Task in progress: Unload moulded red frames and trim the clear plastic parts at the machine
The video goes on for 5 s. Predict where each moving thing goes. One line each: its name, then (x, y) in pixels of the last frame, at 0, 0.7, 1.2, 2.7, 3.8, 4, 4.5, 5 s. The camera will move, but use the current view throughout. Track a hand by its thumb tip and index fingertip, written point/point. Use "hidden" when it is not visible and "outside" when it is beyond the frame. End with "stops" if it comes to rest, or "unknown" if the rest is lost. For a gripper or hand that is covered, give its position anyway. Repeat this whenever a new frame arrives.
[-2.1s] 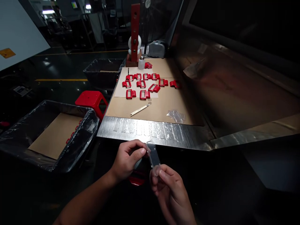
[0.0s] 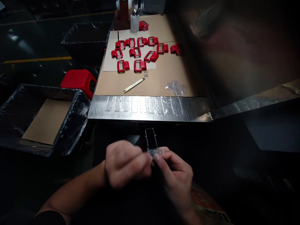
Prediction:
clear plastic window with film: (151, 141) (155, 147) (211, 183) (203, 197) (169, 191) (166, 191) (179, 172) (177, 173)
left hand: (147, 158)/(148, 157) (158, 202)/(164, 217) outside (199, 224)/(192, 208) (181, 193)/(165, 161) (159, 141)/(148, 133) (170, 199)/(180, 190) (158, 201)/(182, 187)
right hand: (156, 155)/(157, 164) (163, 166)/(162, 176) (211, 203)/(205, 210) outside (178, 221)/(179, 221) (177, 214)/(179, 221) (184, 194)/(183, 201) (183, 195)/(181, 201)

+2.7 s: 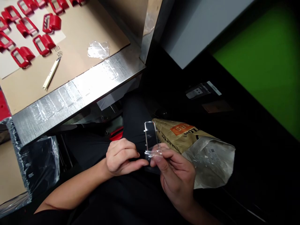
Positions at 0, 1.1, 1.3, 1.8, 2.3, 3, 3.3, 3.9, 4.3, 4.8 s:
clear plastic window with film: (151, 137) (121, 155) (120, 156) (128, 132) (126, 134) (125, 130) (114, 52) (99, 50) stops
clear plastic window with film: (109, 70) (109, 70) (109, 70) (109, 70) (109, 70) (109, 70) (109, 70) (109, 70) (120, 77) (132, 118)
left hand: (148, 161)/(139, 155) (116, 155)/(108, 133) (86, 121)/(79, 119) (116, 163)/(130, 147) (106, 173)/(130, 144) (58, 145)/(72, 113) (82, 126)/(85, 135) (112, 85)/(102, 67) (114, 95)/(107, 72) (117, 123)/(121, 121)
right hand: (156, 156)/(155, 164) (131, 173)/(122, 176) (129, 169)/(125, 176) (131, 149)/(130, 155) (130, 150)/(130, 156) (127, 138)/(131, 144) (113, 55)/(119, 63) (109, 65)/(115, 69) (117, 77)/(120, 87) (134, 134)/(137, 141)

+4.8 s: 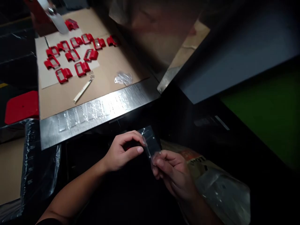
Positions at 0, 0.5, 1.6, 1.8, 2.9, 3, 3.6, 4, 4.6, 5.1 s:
clear plastic window with film: (151, 143) (158, 163) (153, 161) (154, 159) (156, 157) (156, 157) (153, 158) (152, 158) (146, 160) (143, 159)
left hand: (144, 149)/(146, 146) (151, 162)/(150, 163) (144, 148)/(141, 150) (145, 152)/(143, 152) (155, 205)/(159, 204) (155, 207)/(158, 205) (150, 198)/(150, 198) (155, 194)/(141, 177) (151, 188)/(135, 175) (145, 178)/(132, 165)
right hand: (156, 160)/(156, 167) (166, 182)/(165, 189) (156, 176)/(156, 183) (156, 172)/(157, 178) (160, 171)/(161, 178) (160, 170)/(159, 177) (157, 171)/(160, 181) (157, 176)/(158, 183) (152, 176)/(153, 184) (147, 176)/(143, 178)

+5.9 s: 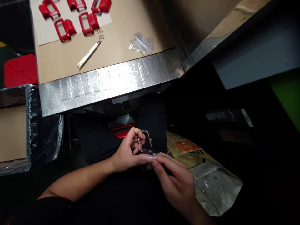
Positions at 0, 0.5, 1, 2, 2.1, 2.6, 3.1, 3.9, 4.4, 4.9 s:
clear plastic window with film: (147, 144) (140, 153) (151, 133) (152, 124) (154, 99) (143, 42) stops
clear plastic window with film: (137, 74) (137, 74) (137, 74) (137, 74) (137, 74) (137, 74) (144, 75) (149, 124) (155, 136) (150, 136)
left hand: (152, 161)/(142, 140) (120, 115)/(114, 113) (142, 169)/(152, 149) (104, 131)/(111, 110) (108, 128)/(114, 124) (101, 121)/(103, 128) (139, 95)/(135, 72) (144, 124)/(145, 124) (150, 135)/(149, 138) (144, 138)/(146, 138)
right hand: (153, 163)/(149, 166) (149, 168)/(144, 167) (155, 150)/(152, 152) (157, 134)/(155, 142) (157, 109)/(156, 118) (150, 40)/(152, 44) (148, 83)/(147, 89) (152, 140)/(151, 147) (161, 152)/(156, 157) (161, 150)/(160, 161)

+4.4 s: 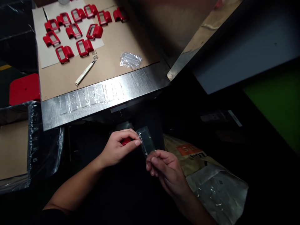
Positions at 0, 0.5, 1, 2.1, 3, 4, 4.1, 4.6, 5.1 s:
clear plastic window with film: (147, 142) (143, 143) (143, 143) (147, 143) (148, 138) (141, 144) (138, 145) (129, 166) (118, 152)
left hand: (140, 142)/(140, 144) (135, 145)/(137, 145) (135, 145)/(135, 145) (129, 133)/(133, 132) (139, 184)/(131, 171) (126, 146)/(124, 132) (125, 150)/(124, 128) (108, 174)/(115, 159) (83, 197)/(91, 165)
right hand: (151, 157)/(148, 162) (151, 155)/(152, 166) (153, 151)/(154, 163) (151, 158)/(148, 162) (150, 152)/(148, 157) (145, 157)/(143, 167) (144, 160)/(144, 170) (144, 180)/(150, 188) (135, 168)/(141, 171)

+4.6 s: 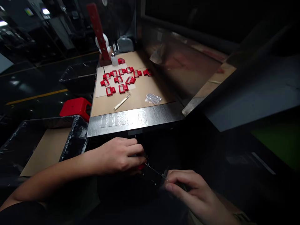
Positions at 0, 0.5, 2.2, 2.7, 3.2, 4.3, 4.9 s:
clear plastic window with film: (152, 175) (146, 162) hidden hidden hidden hidden hidden
clear plastic window with film: (142, 117) hidden hidden hidden hidden (156, 142) (164, 155)
left hand: (141, 170)/(147, 160) (134, 171)/(139, 155) unknown
right hand: (165, 182)/(170, 193) (162, 164)/(164, 173) unknown

